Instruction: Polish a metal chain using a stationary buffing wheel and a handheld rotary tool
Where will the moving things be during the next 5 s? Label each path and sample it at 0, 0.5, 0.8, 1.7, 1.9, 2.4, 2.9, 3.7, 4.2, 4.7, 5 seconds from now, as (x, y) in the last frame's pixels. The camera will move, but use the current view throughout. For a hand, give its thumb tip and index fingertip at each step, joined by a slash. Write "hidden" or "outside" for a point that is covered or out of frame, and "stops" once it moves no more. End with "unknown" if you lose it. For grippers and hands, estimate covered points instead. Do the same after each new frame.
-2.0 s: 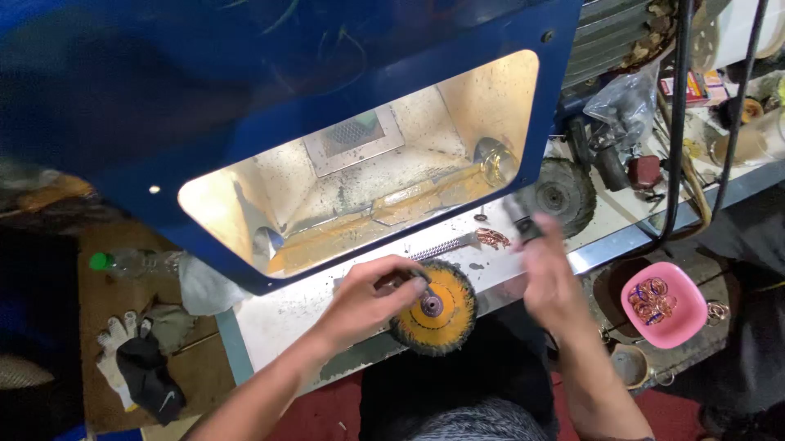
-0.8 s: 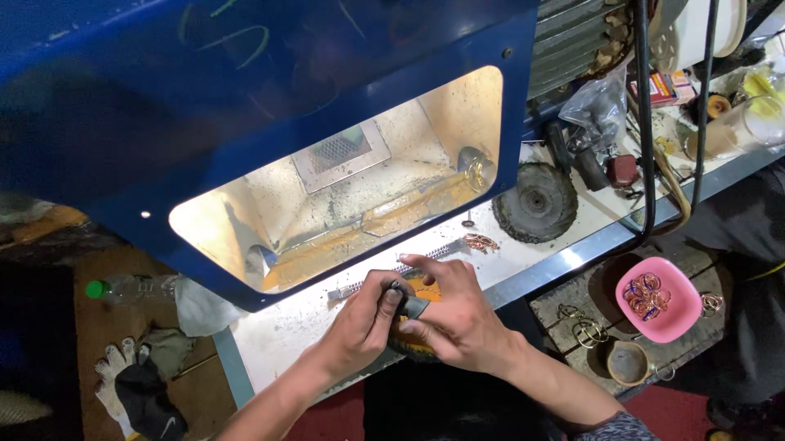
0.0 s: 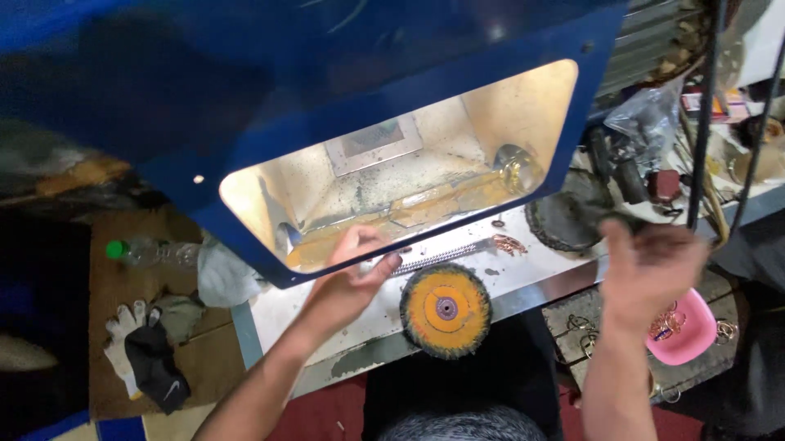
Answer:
small gray polishing stick: (400, 252) (418, 277) (416, 280) (427, 282) (429, 283) (426, 279) (421, 276) (428, 269) (451, 262) (464, 265) (463, 274)
silver metal chain: (432, 260) (432, 260) (432, 260) (432, 260) (432, 260) (432, 260) (432, 260) (443, 249) (460, 238) stops
left hand: (398, 257)/(394, 263) (416, 283)/(415, 271) (419, 288)/(418, 276) (413, 280)/(420, 277) (413, 281)/(417, 271) (415, 279)/(419, 272) (420, 283)/(424, 268) (400, 296)/(391, 285) (436, 294)/(440, 270) (442, 294)/(443, 278) (446, 291)/(444, 275)
right hand: (608, 217)/(657, 228) (435, 290)/(443, 252) (427, 293)/(428, 271) (434, 289)/(435, 280) (434, 295)/(439, 279) (436, 290)/(440, 273) (426, 286)/(424, 269) (433, 274)/(432, 264) (447, 270)/(451, 265) (467, 273)/(469, 267) (466, 280)/(469, 271)

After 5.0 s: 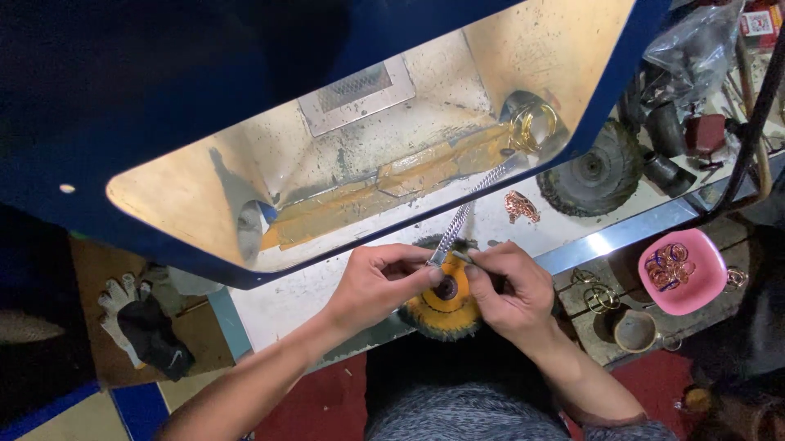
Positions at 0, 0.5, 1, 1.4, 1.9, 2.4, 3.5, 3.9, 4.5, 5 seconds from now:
small gray polishing stick: (462, 257) (458, 264) (451, 262) (450, 263) (449, 262) (462, 251) hidden hidden (390, 249) (390, 249)
silver metal chain: (462, 212) (463, 212) (461, 214) (460, 214) (460, 213) (463, 211) (450, 231) stops
gray rotary tool handpiece: hidden hidden hidden hidden hidden hidden hidden hidden (600, 347) (444, 338)
small wheel brush bit: hidden hidden hidden hidden hidden hidden hidden hidden (510, 319) (386, 300)
left hand: (444, 276)/(441, 255) (440, 273)/(439, 250) (441, 271)/(442, 249) (440, 271)/(441, 249) (441, 273)/(442, 252) (436, 274)/(439, 254) (392, 242)/(397, 232) (392, 241)/(402, 227) (459, 434)/(478, 401) (405, 334)/(461, 319)
right hand: (466, 264)/(469, 253) (458, 274)/(463, 265) (448, 274)/(454, 266) (450, 270)/(455, 264) (448, 272)/(452, 264) (464, 255)/(467, 252) (557, 269)/(557, 262) (583, 277)/(588, 275) (651, 379)/(623, 336) (547, 326)/(522, 309)

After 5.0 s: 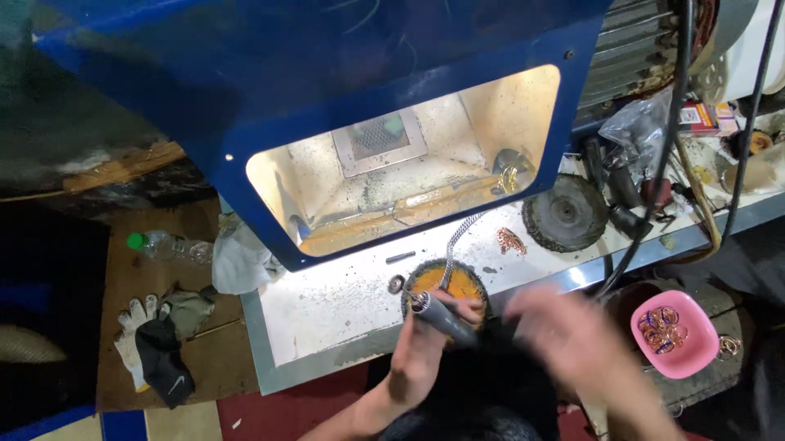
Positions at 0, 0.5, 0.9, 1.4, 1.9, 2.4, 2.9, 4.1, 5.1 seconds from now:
gray rotary tool handpiece: (442, 318) (412, 330) (422, 315) (441, 338) (410, 338) (414, 347) (434, 342) (460, 346) (467, 344)
black-handled chuck key: (596, 162) hidden hidden hidden (490, 340) (470, 335) (478, 331) (497, 343) (501, 331)
small wheel brush bit: (396, 284) (372, 318) (391, 286) (419, 331) (379, 314) (385, 322) (416, 324) (452, 333) (458, 331)
left hand: (410, 313)/(455, 304) (387, 330)/(432, 338) (395, 311)/(436, 325) (439, 349)/(457, 332) (391, 330)/(425, 352) (399, 340)/(429, 361) (428, 335)/(449, 358) (446, 348)/(473, 347) (450, 350)/(476, 346)
right hand: (529, 328)/(508, 312) (567, 164)/(613, 124) (622, 157)/(601, 150) (592, 175)/(615, 161) (499, 361)/(485, 327) (474, 356)/(460, 321) (479, 340)/(471, 322) (494, 350)/(514, 351) (503, 350)/(497, 312)

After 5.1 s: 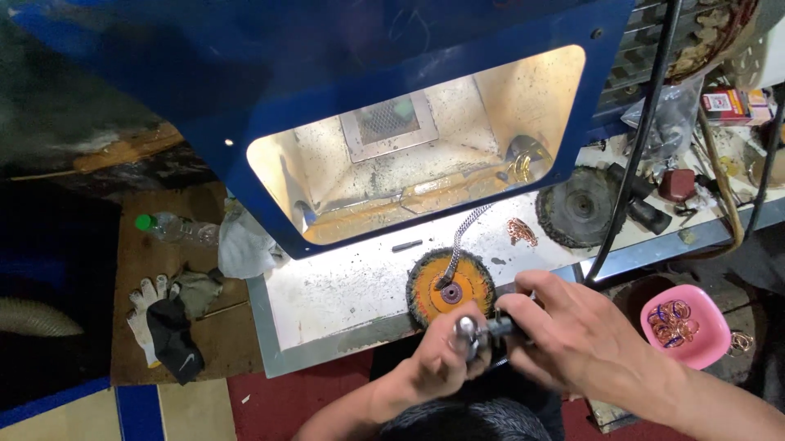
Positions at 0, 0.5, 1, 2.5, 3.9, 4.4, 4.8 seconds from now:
small gray polishing stick: (407, 245) (407, 245) (407, 245) (454, 287) (438, 310) (443, 311) (445, 321)
gray rotary tool handpiece: (473, 338) (484, 344) (491, 365) (411, 333) (386, 335) (388, 336) (394, 342)
black-handled chuck key: (509, 326) (536, 322) (579, 213) (506, 274) (507, 307) (505, 309) (500, 310)
small wheel brush bit: (465, 327) (479, 334) (561, 190) (584, 180) stops
left hand: (456, 345)/(483, 340) (463, 359)/(491, 347) (481, 380)/(498, 370) (461, 319)/(458, 307) (426, 313)/(430, 307) (426, 316)/(433, 308) (440, 325)/(440, 314)
right hand: (511, 345)/(506, 306) (501, 348)/(499, 321) (566, 215)/(576, 194) (464, 286)/(449, 267) (456, 324)/(457, 306) (467, 312)/(463, 308) (467, 313)/(461, 326)

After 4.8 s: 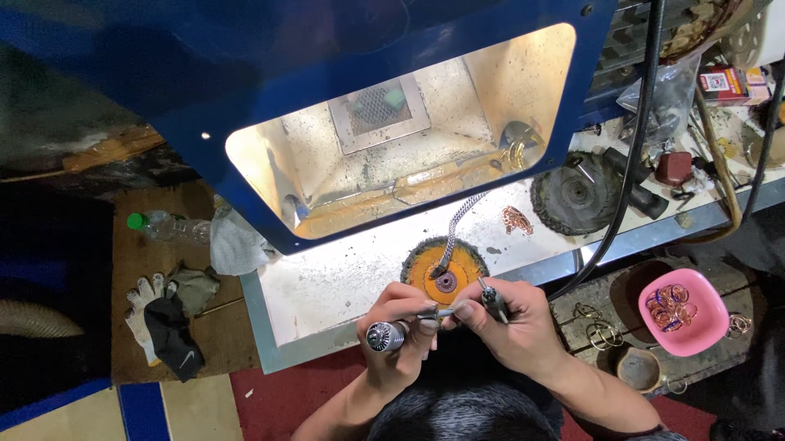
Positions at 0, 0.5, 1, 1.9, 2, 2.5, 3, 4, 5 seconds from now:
small gray polishing stick: (438, 314) (433, 315) (430, 316) (436, 325) (436, 325) (436, 326) (428, 317) (422, 319) (420, 319)
gray rotary tool handpiece: (386, 336) (379, 333) (384, 327) (385, 340) (384, 338) (378, 340) (373, 325) (368, 326) (367, 329)
black-handled chuck key: (493, 301) (495, 315) (485, 331) (488, 329) (485, 331) (486, 334) (495, 317) (486, 322) (487, 325)
left hand: (432, 318)/(432, 307) (424, 318)/(425, 310) (430, 317)/(426, 310) (446, 329)/(430, 322) (443, 330)/(429, 322) (410, 329)/(432, 312) (422, 317)/(429, 308) (417, 319)/(419, 313) (409, 316)/(415, 313)
right hand: (459, 305)/(454, 318) (452, 320)/(450, 309) (443, 326)/(443, 314) (448, 328)/(438, 322) (441, 334)/(437, 323) (448, 340)/(438, 338) (460, 331)/(438, 318) (444, 330)/(449, 338) (456, 334)/(460, 339)

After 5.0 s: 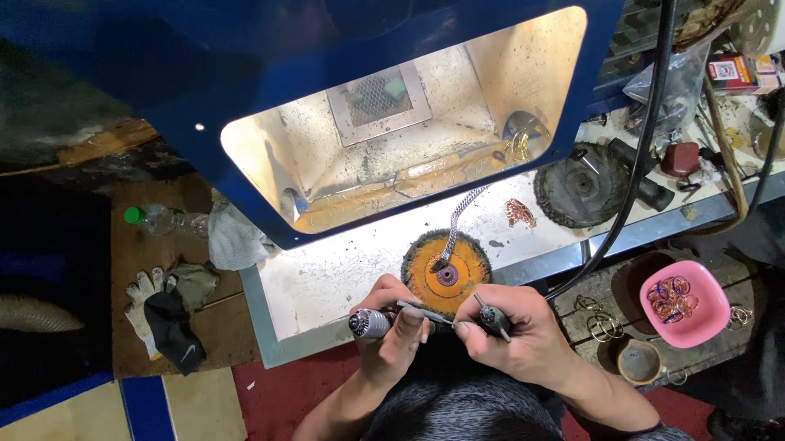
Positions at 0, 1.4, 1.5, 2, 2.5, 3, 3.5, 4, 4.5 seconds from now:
gray rotary tool handpiece: (370, 323) (384, 322) (386, 322) (388, 328) (387, 326) stops
left hand: (413, 311)/(419, 307) (427, 315)/(433, 290) (432, 319)/(434, 289) (441, 321)/(440, 304) (439, 320)/(439, 306) (427, 307)/(429, 299) (425, 306)/(431, 301) (433, 312)/(439, 306) (432, 313)/(439, 313)
right hand: (461, 328)/(465, 333) (464, 311)/(466, 334) (464, 312)/(468, 329) (460, 320)/(469, 326) (463, 314)/(466, 326) (450, 323)/(454, 305) (454, 317)/(461, 314) (447, 320)/(454, 313) (448, 334)/(447, 312)

